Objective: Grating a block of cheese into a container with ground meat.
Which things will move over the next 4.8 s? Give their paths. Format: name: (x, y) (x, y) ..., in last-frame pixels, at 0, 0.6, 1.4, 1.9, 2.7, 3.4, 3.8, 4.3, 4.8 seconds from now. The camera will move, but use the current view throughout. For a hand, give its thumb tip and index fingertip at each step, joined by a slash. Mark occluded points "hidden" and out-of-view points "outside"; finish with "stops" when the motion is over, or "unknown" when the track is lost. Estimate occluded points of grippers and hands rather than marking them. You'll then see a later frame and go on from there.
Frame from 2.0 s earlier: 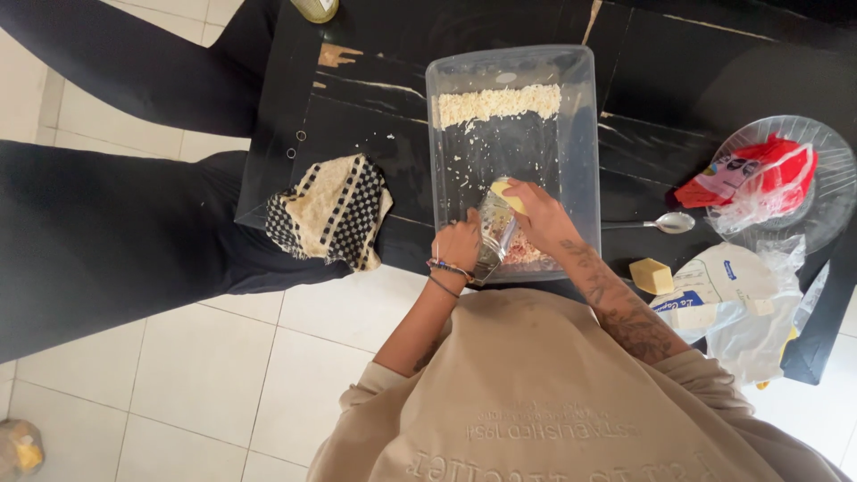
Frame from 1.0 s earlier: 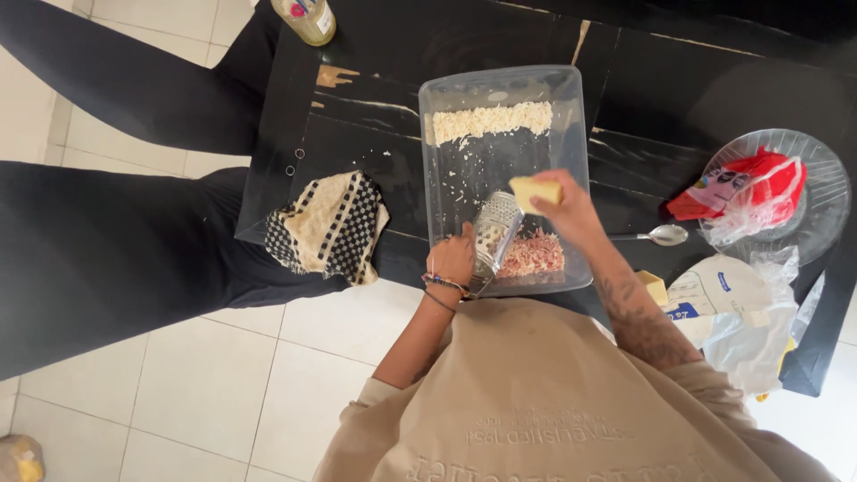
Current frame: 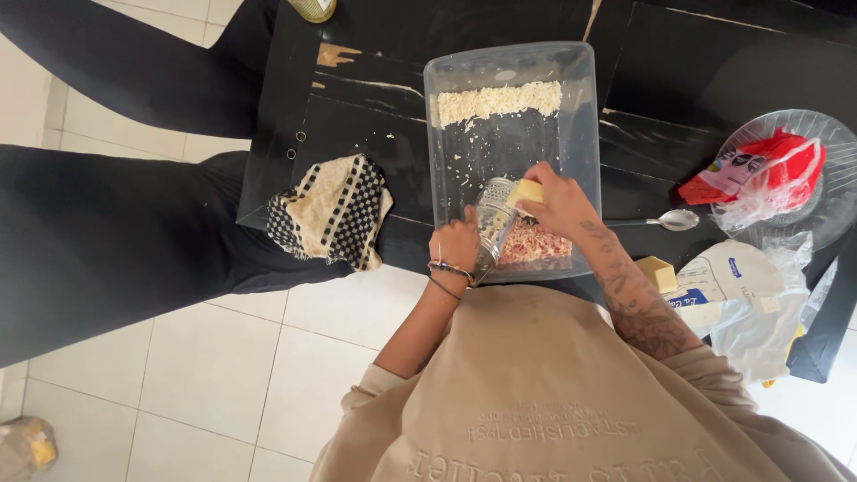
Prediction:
large pale yellow cheese block: (526, 195) (517, 205) (542, 192) (524, 203) (514, 193) (525, 178) (521, 192) (529, 175) (550, 146)
right hand: (517, 203)/(530, 180) (521, 211)/(504, 197) (551, 193)/(530, 187) (519, 204)/(509, 200) (517, 192)/(504, 191) (528, 177)/(514, 175) (518, 206)/(528, 173) (523, 180)/(546, 148) (567, 134)/(562, 131)

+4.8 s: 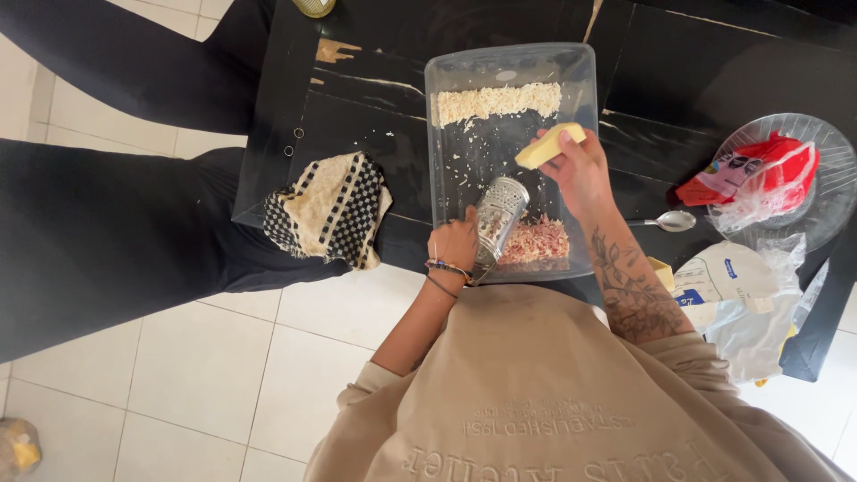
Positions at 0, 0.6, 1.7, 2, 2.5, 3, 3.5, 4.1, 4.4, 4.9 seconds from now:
large pale yellow cheese block: (549, 145) (531, 175) (521, 174) (516, 171) (519, 190) (522, 180) (516, 175) (521, 184) (508, 185) (505, 173)
right hand: (566, 133)/(561, 129) (521, 184)/(541, 152) (499, 190)/(525, 155) (502, 184)/(519, 148) (501, 203)/(518, 168) (501, 201)/(521, 165) (501, 196)/(515, 157) (502, 202)/(518, 165) (493, 208)/(505, 168) (493, 201)/(501, 159)

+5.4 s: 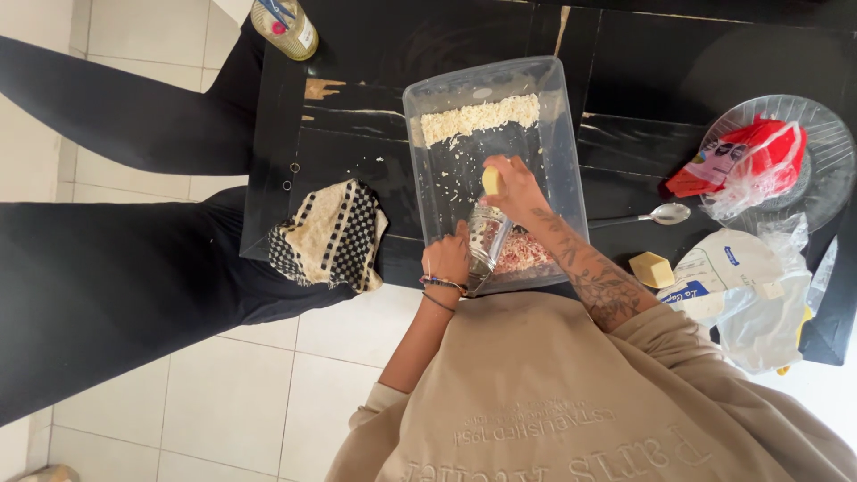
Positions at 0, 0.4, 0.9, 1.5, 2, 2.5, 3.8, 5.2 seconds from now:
large pale yellow cheese block: (490, 181) (497, 168) (508, 193) (509, 187) (504, 188) (506, 178) (509, 191) (513, 184)
right hand: (483, 204)/(486, 165) (484, 187)/(492, 150) (495, 203)/(505, 174) (492, 206)/(504, 171) (490, 209)/(498, 169) (495, 197)/(500, 165) (492, 208)/(506, 176) (497, 196)/(509, 169)

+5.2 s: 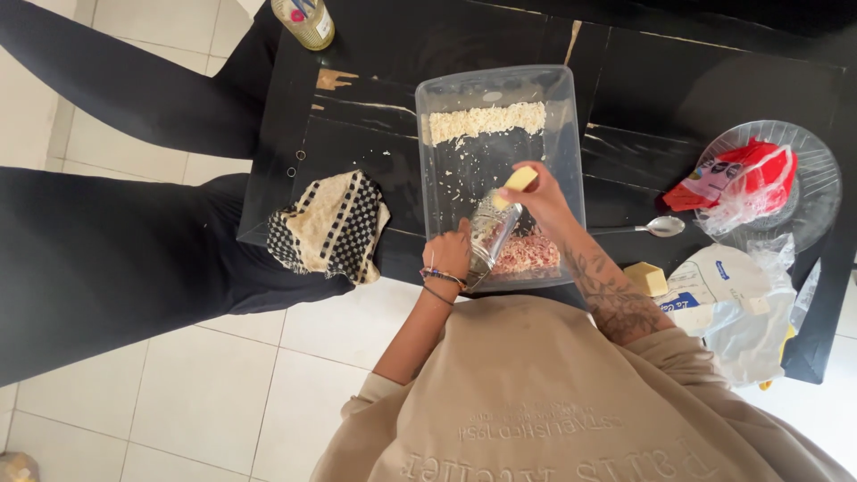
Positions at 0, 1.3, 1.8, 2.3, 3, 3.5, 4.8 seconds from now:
metal hand grater: (491, 232) (488, 232) (488, 231) (490, 233) (479, 227) (468, 202) (481, 222)
large pale yellow cheese block: (517, 183) (513, 190) (512, 184) (527, 174) (518, 161) (526, 164) (526, 164)
small cheese fragment: hidden hidden hidden hidden (509, 195) hidden (489, 210)
left hand: (463, 235)/(460, 227) (462, 232)/(460, 229) (461, 233)/(459, 229) (463, 234)/(461, 227) (455, 232)/(448, 225) (448, 224)/(436, 209) (458, 237)/(454, 217)
right hand: (501, 193)/(514, 167) (498, 205)/(512, 172) (495, 201)/(512, 167) (509, 188)/(528, 154) (515, 183)/(521, 140) (515, 184)/(507, 182) (494, 208)/(491, 204)

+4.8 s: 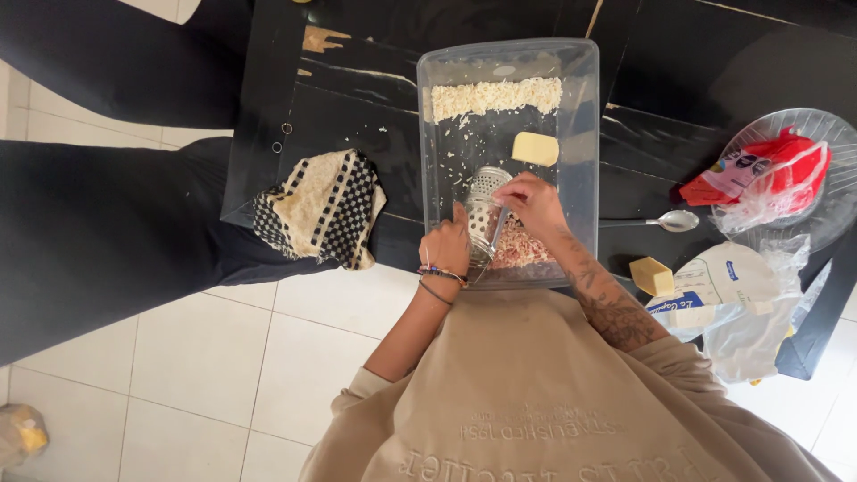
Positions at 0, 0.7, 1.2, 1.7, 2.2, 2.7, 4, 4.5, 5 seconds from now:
small cheese fragment: (494, 199) (507, 173) (509, 185) (491, 197) (492, 185) (496, 189) (515, 190) (502, 192) (505, 181)
right hand: (500, 198)/(497, 193) (507, 174)/(508, 170) (509, 188)/(510, 179) (492, 195)/(498, 194) (492, 182)/(498, 181) (497, 188)/(499, 187) (515, 189)/(519, 190) (501, 192)/(506, 187) (507, 183)/(510, 181)

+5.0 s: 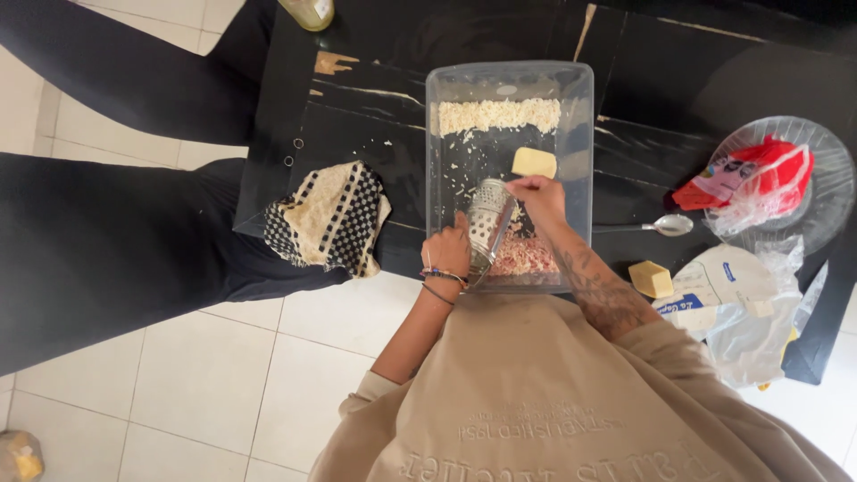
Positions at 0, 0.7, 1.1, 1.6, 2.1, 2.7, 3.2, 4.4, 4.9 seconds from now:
small cheese fragment: (506, 186) (490, 196) (492, 189) (503, 186) (496, 196) (495, 187) (512, 182) (492, 192) hidden
right hand: (508, 188)/(511, 187) (492, 195)/(497, 197) (492, 189)/(498, 191) (504, 185)/(509, 186) (498, 194)/(500, 194) (496, 184)/(503, 185) (514, 181)/(512, 182) (491, 192)/(498, 193) (516, 169)/(519, 170)

